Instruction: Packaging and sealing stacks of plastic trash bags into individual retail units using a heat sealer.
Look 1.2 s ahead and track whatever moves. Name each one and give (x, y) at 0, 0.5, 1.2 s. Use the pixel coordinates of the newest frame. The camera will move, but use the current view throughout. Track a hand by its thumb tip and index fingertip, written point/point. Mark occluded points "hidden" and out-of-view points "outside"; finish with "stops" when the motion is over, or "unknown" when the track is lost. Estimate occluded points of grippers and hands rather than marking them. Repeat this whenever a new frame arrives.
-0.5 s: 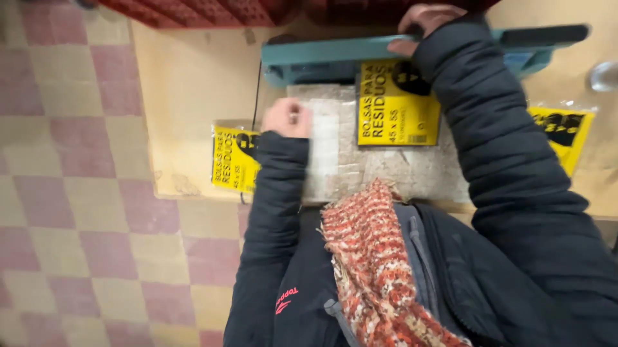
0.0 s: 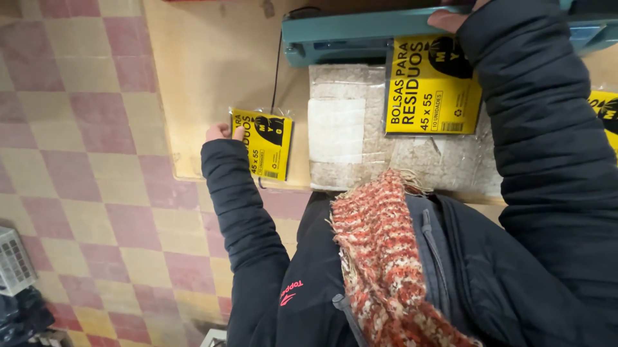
yellow pack of trash bags: (433, 85) (433, 85) (423, 69)
left hand: (242, 130)/(227, 127) (240, 122)/(232, 123) (236, 118)/(233, 117)

